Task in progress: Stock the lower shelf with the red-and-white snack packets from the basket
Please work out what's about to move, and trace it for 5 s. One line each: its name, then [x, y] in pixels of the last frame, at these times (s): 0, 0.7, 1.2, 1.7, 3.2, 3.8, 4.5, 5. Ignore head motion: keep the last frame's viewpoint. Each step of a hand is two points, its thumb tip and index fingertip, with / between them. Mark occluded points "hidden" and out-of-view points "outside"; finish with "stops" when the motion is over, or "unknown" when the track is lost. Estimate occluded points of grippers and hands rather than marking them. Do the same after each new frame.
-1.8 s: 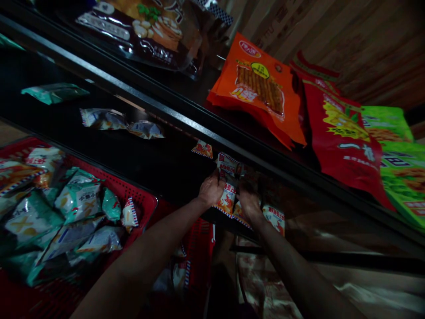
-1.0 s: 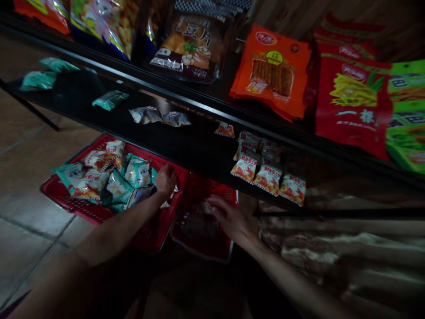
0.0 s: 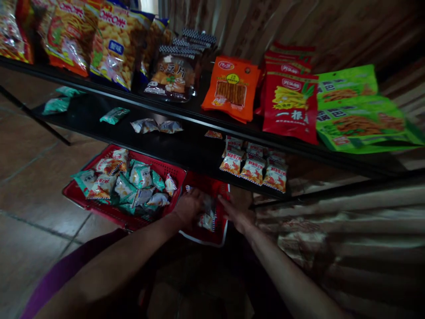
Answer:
red-and-white snack packet: [205, 207] [217, 191] [212, 187] [209, 186] [221, 187] [189, 194] [186, 192] [194, 207]
left hand: [202, 205]/[205, 201] [203, 178]/[204, 180] [202, 171]/[196, 173] [193, 171]/[189, 172] [200, 194]/[198, 190] [179, 167]/[181, 164] [180, 167]/[182, 166] [197, 179]/[200, 176]
right hand: [220, 196]/[220, 195] [227, 195]/[229, 189] [227, 189]/[226, 183] [228, 185]/[227, 183] [242, 180]/[245, 177] [197, 215]/[192, 211] [217, 193]/[216, 192] [196, 199]/[194, 196]

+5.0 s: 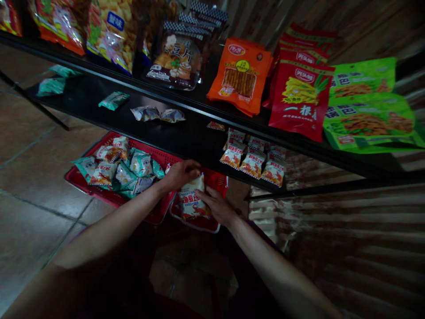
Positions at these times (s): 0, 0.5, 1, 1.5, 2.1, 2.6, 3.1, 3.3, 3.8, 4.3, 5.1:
red-and-white snack packet: [193, 197] [212, 178] [204, 188] [198, 171] [201, 171] [197, 172] [204, 183] [204, 184] [216, 178] [214, 176] [210, 183]
left hand: [197, 171]/[200, 168] [205, 187]/[206, 188] [198, 168]/[196, 171] [181, 160]/[180, 161] [197, 166]/[196, 168] [194, 169]/[192, 171] [202, 180]/[201, 180] [201, 179]/[203, 178] [202, 179]/[199, 182] [202, 178]/[198, 179] [200, 173]/[200, 176]
right hand: [195, 190]/[193, 187] [219, 171]/[214, 170] [208, 179]/[205, 177] [201, 188]/[203, 187] [199, 188]/[201, 185] [213, 183]/[213, 178] [219, 173]/[217, 174] [222, 173]/[223, 173] [232, 170]/[234, 171] [228, 171]/[230, 173] [227, 169]/[228, 172]

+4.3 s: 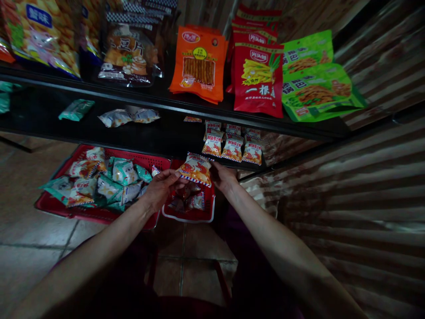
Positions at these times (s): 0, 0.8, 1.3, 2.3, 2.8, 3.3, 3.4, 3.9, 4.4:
red-and-white snack packet: [196, 169] [193, 176] [173, 159] [193, 156] [178, 174] [175, 178] [172, 175] [174, 171] [177, 172]
left hand: [182, 174]/[179, 176] [180, 169]/[181, 172] [170, 159]/[170, 154] [173, 168]/[172, 168] [169, 157]/[170, 164] [160, 166]/[162, 167] [154, 163]/[157, 164] [153, 161]/[158, 161] [154, 160]/[156, 161]
right hand: [210, 161]/[212, 163] [207, 160]/[208, 162] [193, 169]/[193, 170] [197, 176]/[195, 179] [185, 195]/[179, 193] [176, 208]/[172, 204] [178, 202]/[177, 192] [188, 178]/[188, 179] [187, 184]/[189, 179]

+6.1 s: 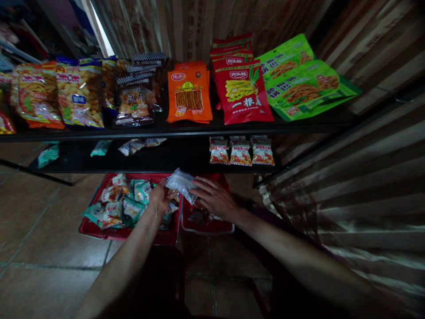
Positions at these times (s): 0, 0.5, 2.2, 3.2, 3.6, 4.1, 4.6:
red-and-white snack packet: [183, 185] [196, 178] [187, 192] [194, 142] [195, 140] stops
left hand: [166, 181]/[168, 181] [174, 180]/[174, 180] [179, 175]/[182, 179] [194, 145]/[191, 140] stops
right hand: [201, 199]/[188, 192] [208, 179]/[211, 182] [199, 198]/[201, 193] [200, 150]/[202, 141] stops

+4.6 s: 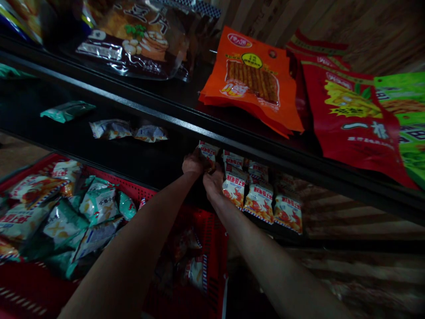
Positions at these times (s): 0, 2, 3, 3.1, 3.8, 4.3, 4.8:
red-and-white snack packet: [188, 241] [187, 268] [201, 264] [197, 261] [185, 259] [182, 247] [185, 264]
left hand: [205, 160]/[200, 151] [181, 270]/[178, 266] [175, 248]/[177, 245] [170, 246]/[170, 247] [149, 240]/[144, 245] [143, 230]/[141, 235] [153, 240]/[150, 243]
right hand: [207, 170]/[211, 160] [201, 264]/[194, 259] outside/[226, 284] outside/[223, 285] outside/[217, 296] [220, 301]/[227, 249] outside/[204, 316]

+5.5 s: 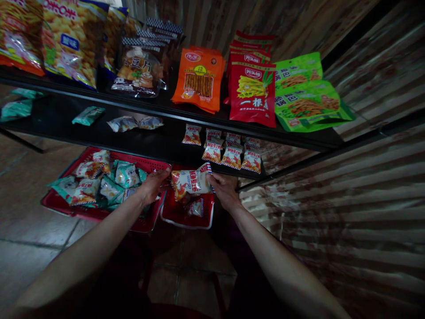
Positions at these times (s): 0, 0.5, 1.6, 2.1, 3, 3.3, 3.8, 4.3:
red-and-white snack packet: [192, 182] [202, 193] [203, 197] [197, 190] [180, 170] [177, 176] [176, 180] [178, 184]
left hand: [172, 171]/[172, 174] [189, 205]/[181, 205] [198, 207]/[197, 205] [194, 200]/[192, 198] [180, 181]/[180, 178] [166, 166]/[170, 166] [158, 168]/[158, 169] unknown
right hand: [208, 176]/[203, 182] [209, 174]/[206, 178] [205, 176]/[204, 179] [209, 173]/[208, 173] [191, 184]/[192, 183] [190, 188]/[191, 186] stops

